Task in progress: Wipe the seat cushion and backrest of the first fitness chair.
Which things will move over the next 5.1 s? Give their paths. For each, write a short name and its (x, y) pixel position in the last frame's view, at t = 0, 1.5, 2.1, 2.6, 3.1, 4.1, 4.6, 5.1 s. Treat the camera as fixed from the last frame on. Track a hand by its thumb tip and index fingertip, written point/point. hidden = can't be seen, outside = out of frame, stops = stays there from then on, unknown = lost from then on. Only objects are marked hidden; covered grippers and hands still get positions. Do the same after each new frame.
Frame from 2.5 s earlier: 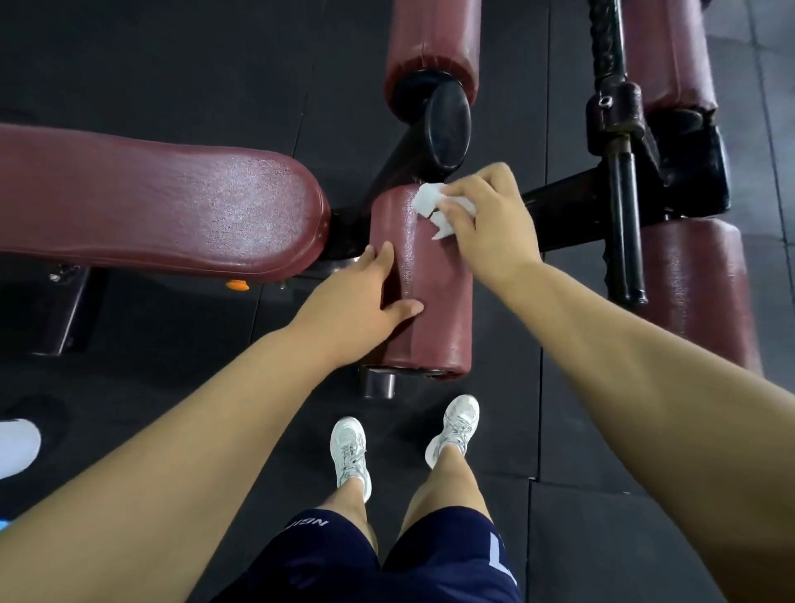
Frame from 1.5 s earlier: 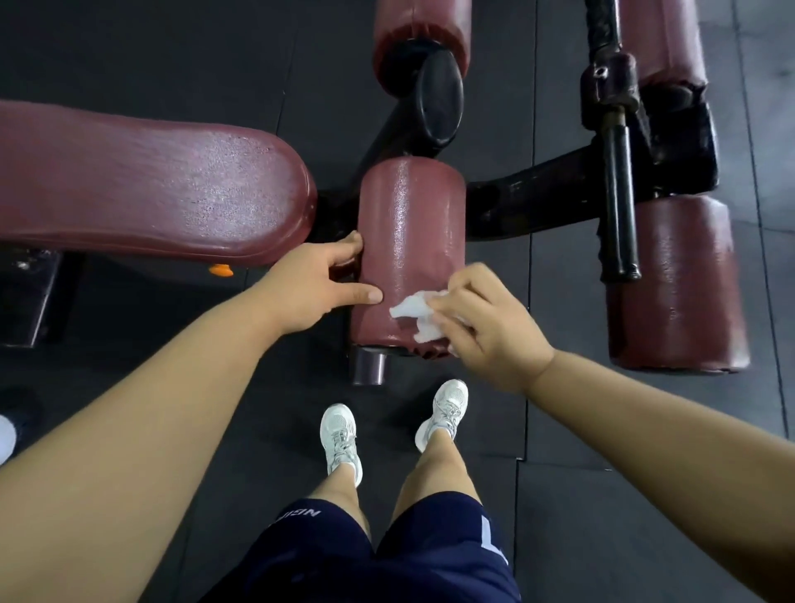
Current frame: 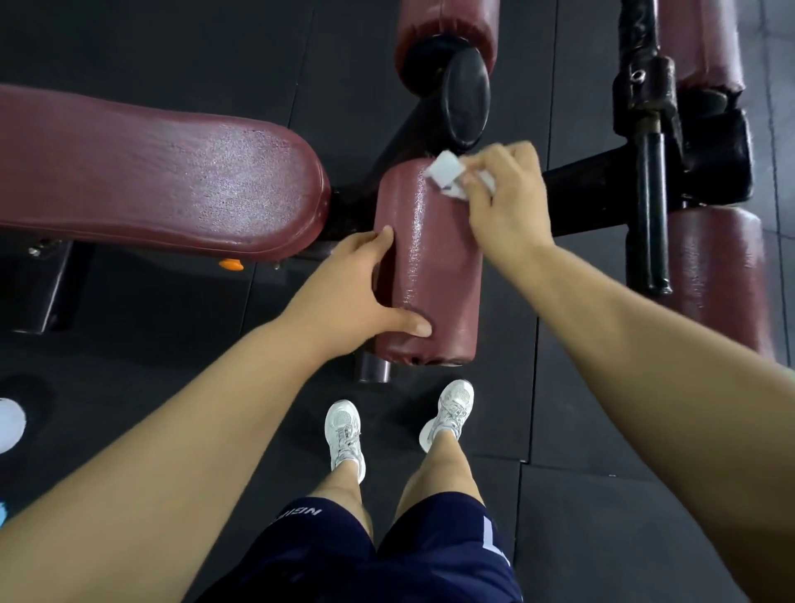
white wet wipe: (451, 174) (426, 203) (558, 300) outside outside (760, 204) (771, 253) (754, 334)
maroon padded roller: (714, 280) (714, 280) (714, 280) (714, 280) (718, 303) (719, 301) (704, 299) (704, 297)
left hand: (432, 333)/(393, 221) (395, 334)/(379, 247) (459, 312)/(462, 257) (645, 371)/(617, 326) (757, 341)/(702, 294) (789, 347)/(703, 261) (761, 350)/(685, 271) (768, 363)/(666, 271)
right hand: (468, 167)/(462, 165) (442, 201)/(441, 192) (581, 290)/(546, 286) outside outside (765, 210)/(754, 183) (771, 272)/(755, 259) (768, 339)/(743, 333)

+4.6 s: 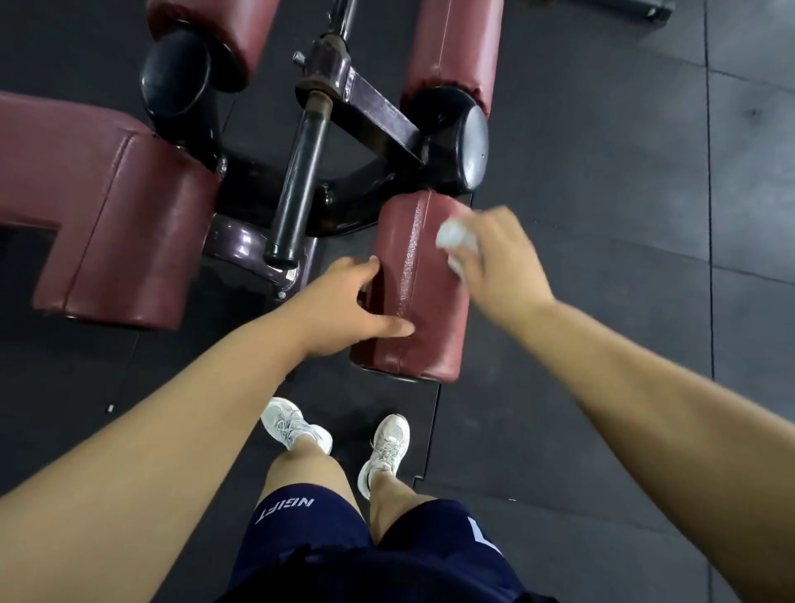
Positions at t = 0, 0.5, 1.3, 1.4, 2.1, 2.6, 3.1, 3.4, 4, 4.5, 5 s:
white wet wipe: (455, 239) (429, 319) (463, 192) (455, 203) (441, 294) (466, 209) (471, 199) (433, 346) (424, 352) (450, 280) (477, 203)
left hand: (413, 331)/(389, 256) (411, 344)/(379, 256) (432, 355)/(387, 248) (416, 356)/(379, 258) (413, 345)/(378, 267) (421, 348)/(396, 281) (437, 352)/(395, 252) (392, 350)/(376, 271) (394, 352)/(380, 265) (403, 359)/(392, 288) (427, 347)/(401, 275)
right hand: (456, 258)/(443, 245) (439, 324)/(422, 317) (460, 198)/(463, 183) (452, 212)/(452, 201) (444, 296)/(438, 301) (462, 215)/(466, 211) (466, 204)/(476, 200) (440, 350)/(433, 333) (434, 343)/(427, 338) (453, 278)/(460, 293) (471, 206)/(487, 204)

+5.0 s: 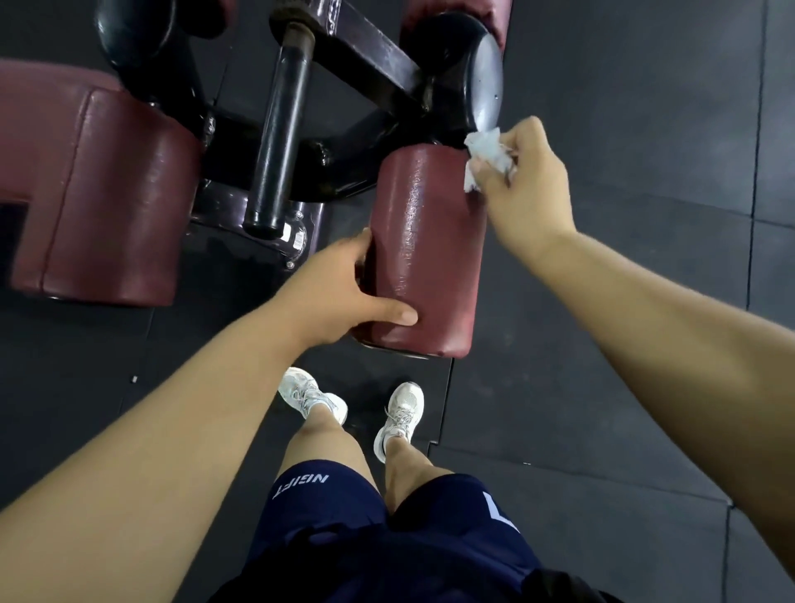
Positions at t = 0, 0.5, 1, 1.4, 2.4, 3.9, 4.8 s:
white wet wipe: (486, 154) (472, 152) (447, 247) (496, 157) (787, 140) outside outside
maroon padded roller: (425, 250) (428, 251) (428, 249) (425, 254) (429, 270) stops
maroon padded roller: (460, 10) (460, 10) (460, 10) (460, 10) (460, 10) (460, 10) outside
left hand: (427, 323)/(400, 242) (437, 329)/(383, 212) (434, 327)/(385, 222) (427, 318)/(378, 229) (523, 242)/(480, 209) outside outside/(450, 15)
right hand: (479, 158)/(498, 155) (471, 165)/(481, 161) (459, 260)/(442, 257) (494, 156)/(510, 145) outside/(786, 98) outside outside

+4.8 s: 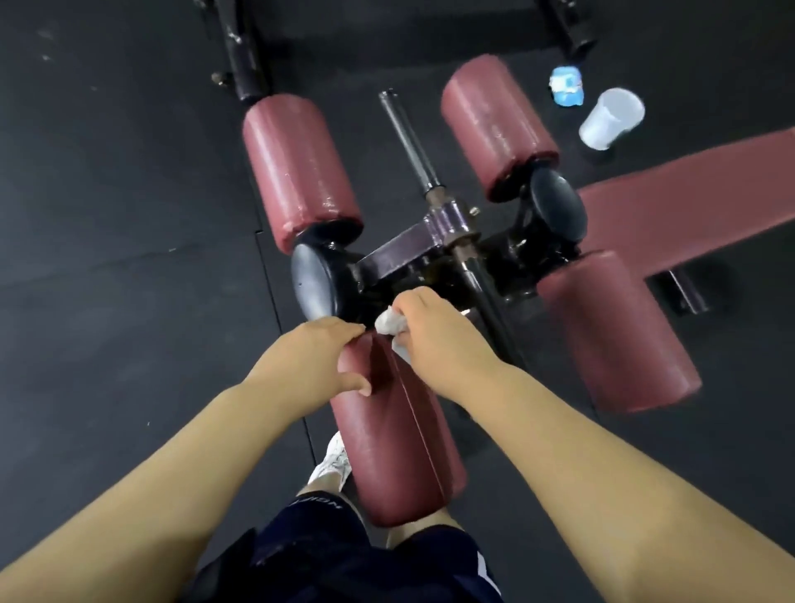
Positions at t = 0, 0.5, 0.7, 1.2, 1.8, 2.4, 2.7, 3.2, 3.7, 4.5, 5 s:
white wet wipe: (393, 326) (364, 337) (380, 381) (379, 388) (407, 410) (391, 369) (403, 448) (411, 419) (385, 402) (402, 444) (401, 477)
maroon padded roller: (397, 429) (386, 414) (384, 415) (384, 406) (389, 413) (390, 413) (389, 414) (390, 414) (386, 414) (387, 418) (387, 411)
left hand: (378, 382)/(369, 313) (366, 425)/(339, 387) (364, 435)/(340, 395) (363, 449)/(331, 411) (378, 459)/(351, 421) (378, 443)/(343, 411) (353, 443)/(333, 416) (366, 450)/(347, 428) (354, 439)/(353, 425) (361, 440)/(352, 430) (344, 439)/(358, 424)
right hand: (400, 329)/(395, 316) (386, 336)/(363, 337) (394, 383)/(373, 385) (390, 397)/(371, 392) (412, 406)/(406, 428) (393, 369)/(379, 374) (413, 429)/(399, 447) (417, 406)/(407, 413) (390, 394)/(383, 409) (416, 445)/(398, 449) (409, 471)/(392, 473)

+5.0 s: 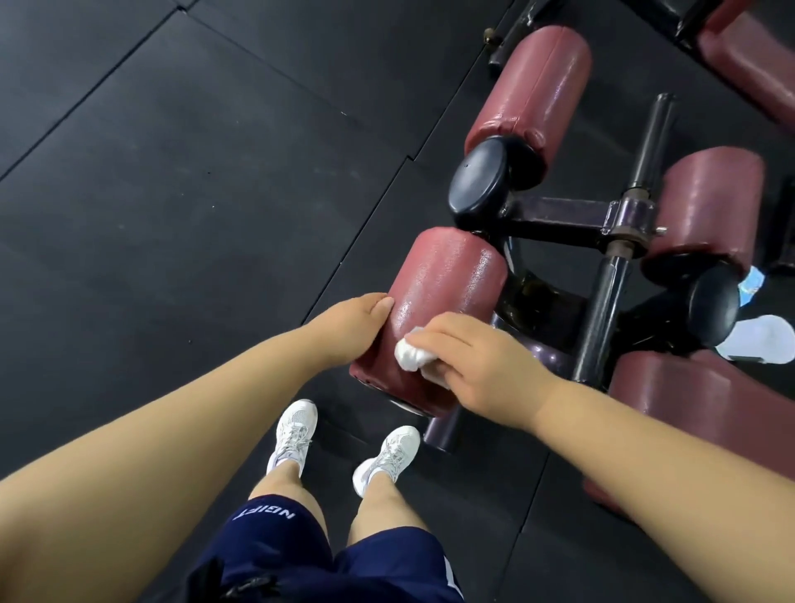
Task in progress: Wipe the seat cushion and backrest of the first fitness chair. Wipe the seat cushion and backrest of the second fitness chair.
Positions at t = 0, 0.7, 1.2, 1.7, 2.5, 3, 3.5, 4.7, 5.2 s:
white wet wipe: (415, 354) (461, 260) (451, 301) (448, 377) (441, 324) (480, 284) (416, 72) outside outside
left hand: (391, 295)/(402, 303) (387, 299)/(387, 318) (392, 299)/(402, 292) (407, 308)/(411, 273) (374, 331)/(374, 318) (296, 285)/(285, 255) (186, 2)/outside outside outside
right hand: (427, 355)/(410, 346) (462, 271)/(446, 262) (454, 318)/(437, 307) (465, 378)/(442, 366) (448, 317)/(452, 330) (484, 284)/(491, 299) (420, 80)/(424, 65) outside outside

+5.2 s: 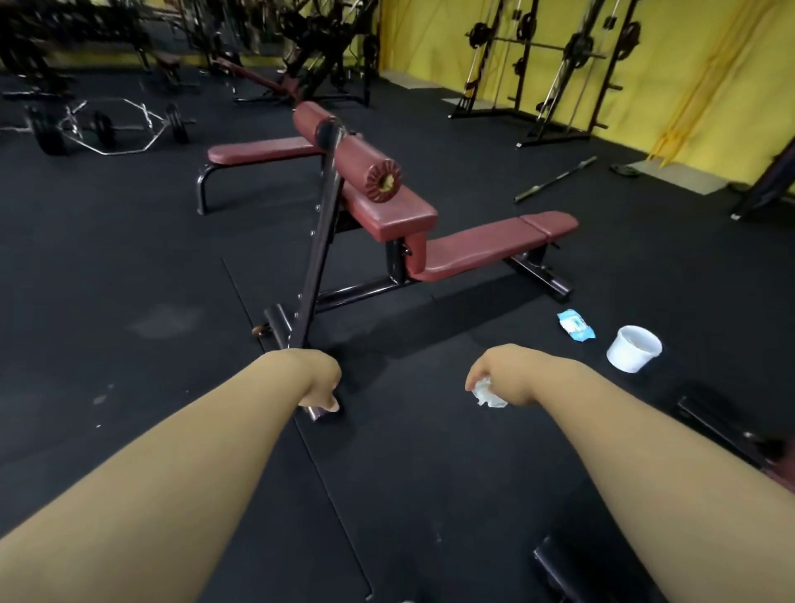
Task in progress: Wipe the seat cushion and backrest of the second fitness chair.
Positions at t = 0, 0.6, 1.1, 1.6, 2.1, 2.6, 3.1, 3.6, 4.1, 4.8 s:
white wet wipe: (487, 393) (529, 255) (558, 205) (584, 191) (583, 185) (577, 180) (584, 198) (565, 207) (541, 211) (562, 214)
left hand: (335, 409)/(323, 399) (452, 257)/(446, 256) (501, 202)/(498, 202) (531, 187)/(527, 189) (544, 180)/(540, 183) (545, 179)/(541, 183) (560, 191)/(554, 196) (548, 211)/(544, 214) (544, 215)/(535, 214) (544, 216)/(537, 214)
right hand: (502, 388)/(469, 390) (528, 246)/(533, 255) (562, 202)/(558, 203) (591, 188)/(581, 191) (583, 182)/(582, 186) (577, 178)/(579, 182) (585, 195)/(583, 199) (565, 206)/(564, 208) (542, 210)/(543, 212) (564, 212)/(562, 214)

